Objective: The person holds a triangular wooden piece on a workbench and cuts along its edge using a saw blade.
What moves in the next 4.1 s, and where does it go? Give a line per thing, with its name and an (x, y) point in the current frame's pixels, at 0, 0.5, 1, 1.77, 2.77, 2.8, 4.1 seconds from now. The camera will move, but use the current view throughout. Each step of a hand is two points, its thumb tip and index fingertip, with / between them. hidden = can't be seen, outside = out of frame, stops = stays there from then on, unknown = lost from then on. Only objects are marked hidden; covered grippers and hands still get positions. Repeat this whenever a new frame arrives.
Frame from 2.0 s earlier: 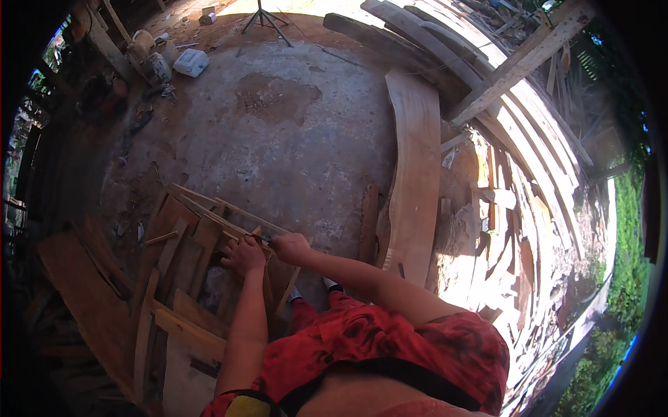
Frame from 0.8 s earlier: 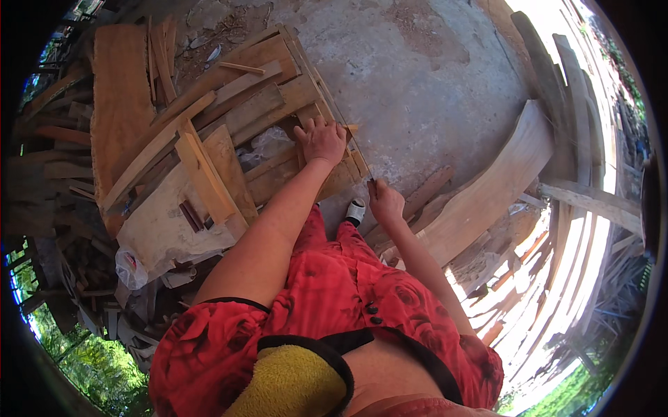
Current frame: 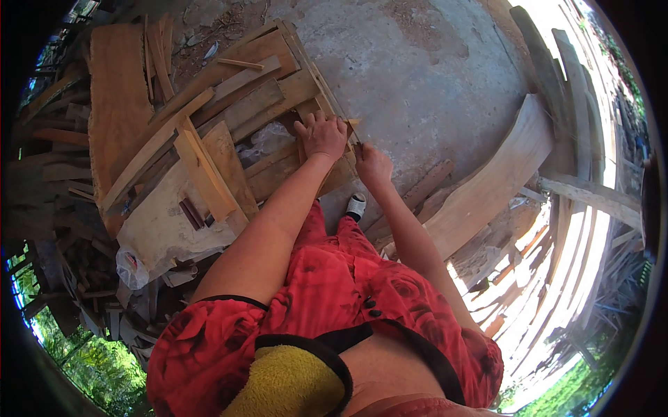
long thin saw blade: (342, 115) (355, 145) (357, 145) (365, 160) (342, 114) (343, 116) (414, 214)
left hand: (337, 121)/(331, 123) (334, 122)/(328, 123) (335, 121)/(328, 124) (334, 121)/(328, 123) (339, 120)/(332, 122) (338, 120)/(331, 122) (348, 140)/(332, 116)
right hand: (357, 151)/(365, 158) (369, 182)/(377, 188) (371, 183)/(379, 189) (378, 198)/(386, 203) (358, 150)/(367, 156) (359, 155)/(368, 160) (411, 246)/(412, 248)

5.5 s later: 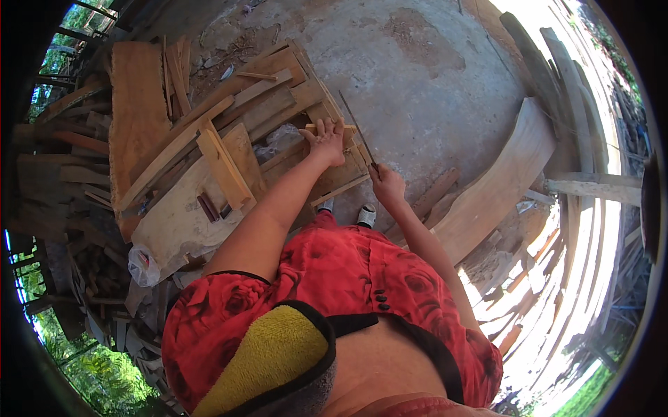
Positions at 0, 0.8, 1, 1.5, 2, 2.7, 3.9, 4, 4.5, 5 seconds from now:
long thin saw blade: (357, 127) (355, 132) (354, 133) (352, 128) (347, 119) (349, 129) (346, 124) (347, 122) (354, 145) (354, 143)
right hand: (370, 168)/(377, 173) (368, 170)/(376, 176) (367, 171)/(376, 178) (365, 166)/(372, 171) (360, 153)/(368, 159) (362, 160)/(368, 165) (357, 160)/(360, 164) (357, 160)/(362, 165) (366, 182)/(369, 186) (364, 180)/(367, 182)

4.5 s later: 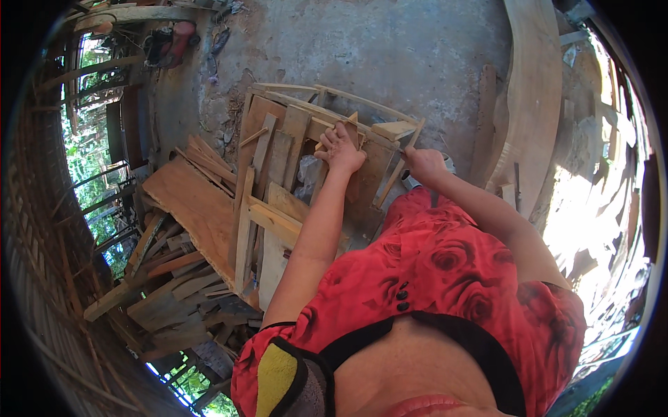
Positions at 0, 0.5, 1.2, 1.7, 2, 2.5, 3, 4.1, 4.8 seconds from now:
long thin saw blade: (367, 133) (366, 131) (365, 131) (337, 116) (379, 140) (366, 134) (338, 119) (354, 125) (341, 120)
right hand: (403, 157)/(409, 157) (400, 156)/(405, 155) (403, 156)/(410, 155) (377, 138)/(383, 137) (413, 164)/(420, 164) (398, 154)/(406, 154) (376, 138)/(382, 137) (389, 147)/(396, 146) (380, 141)/(387, 140)

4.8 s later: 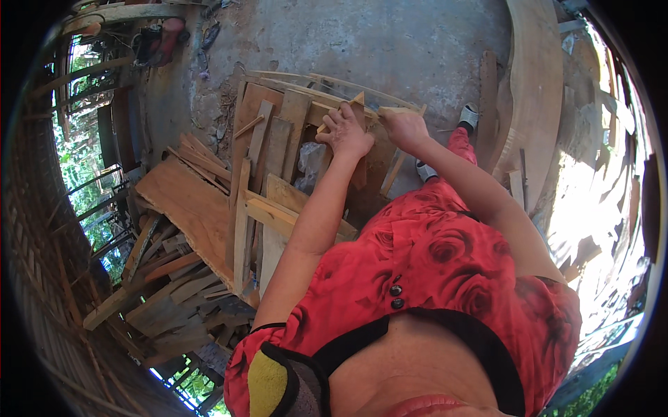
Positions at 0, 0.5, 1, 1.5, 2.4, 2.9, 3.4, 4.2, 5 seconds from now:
triangular wooden piece: (353, 111) (352, 110) (351, 110) (352, 109) (352, 109) (352, 110) (354, 110) (333, 122) (339, 129)
long thin saw blade: (343, 102) (380, 121) (384, 125) (343, 100) (387, 125) (378, 120) (345, 103) (321, 87) (408, 103)
left hand: (368, 138)/(342, 107) (367, 137)/(340, 106) (367, 137)/(339, 106) (366, 136)/(342, 107) (367, 138)/(339, 106) (365, 137)/(341, 108) (366, 137)/(342, 107) (367, 135)/(341, 105) (347, 128)/(343, 100)
right hand: (387, 125)/(393, 123) (413, 142)/(420, 142) (418, 147)/(423, 145) (385, 123)/(389, 121) (419, 147)/(424, 147) (410, 142)/(417, 141) (385, 123)/(390, 122) (362, 108)/(365, 106) (435, 143)/(442, 145)

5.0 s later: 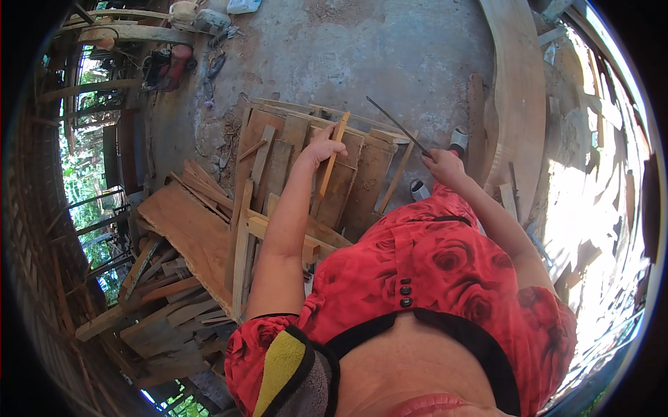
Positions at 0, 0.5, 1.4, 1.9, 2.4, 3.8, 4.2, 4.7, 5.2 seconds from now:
triangular wooden piece: (335, 150) (319, 154) (330, 151) (322, 157) stops
long thin saw blade: (397, 124) (393, 133) (390, 129) (342, 120) (343, 123) (351, 130) (372, 143) (380, 146) (360, 135)
left hand: (341, 148)/(338, 124) (328, 153)/(335, 132) (334, 131)/(331, 126) (340, 131)/(335, 131) stops
right hand: (423, 158)/(429, 161) (423, 165)/(429, 165) (418, 162)/(427, 166) (379, 149)/(389, 149) (379, 150)/(388, 149) (387, 154)/(396, 154) (407, 167)/(414, 166) (415, 168)/(422, 168) (396, 158)/(402, 157)

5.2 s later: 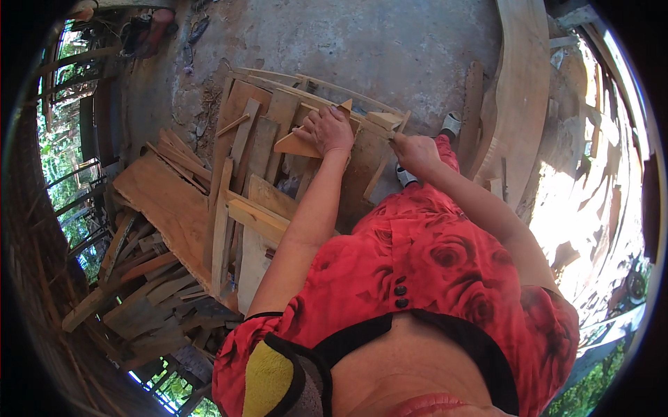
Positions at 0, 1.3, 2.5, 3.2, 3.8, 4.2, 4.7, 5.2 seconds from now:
long thin saw blade: (356, 117) (347, 110) (325, 101) (346, 110) (326, 100) (353, 117) (378, 134) (355, 117)
right hand: (394, 146)/(400, 145) (385, 141)/(388, 139) (369, 126)/(369, 124) (382, 134)/(389, 134) (366, 124)/(371, 123) (389, 142)/(396, 142) (411, 159)/(418, 158) (388, 142)/(395, 141)

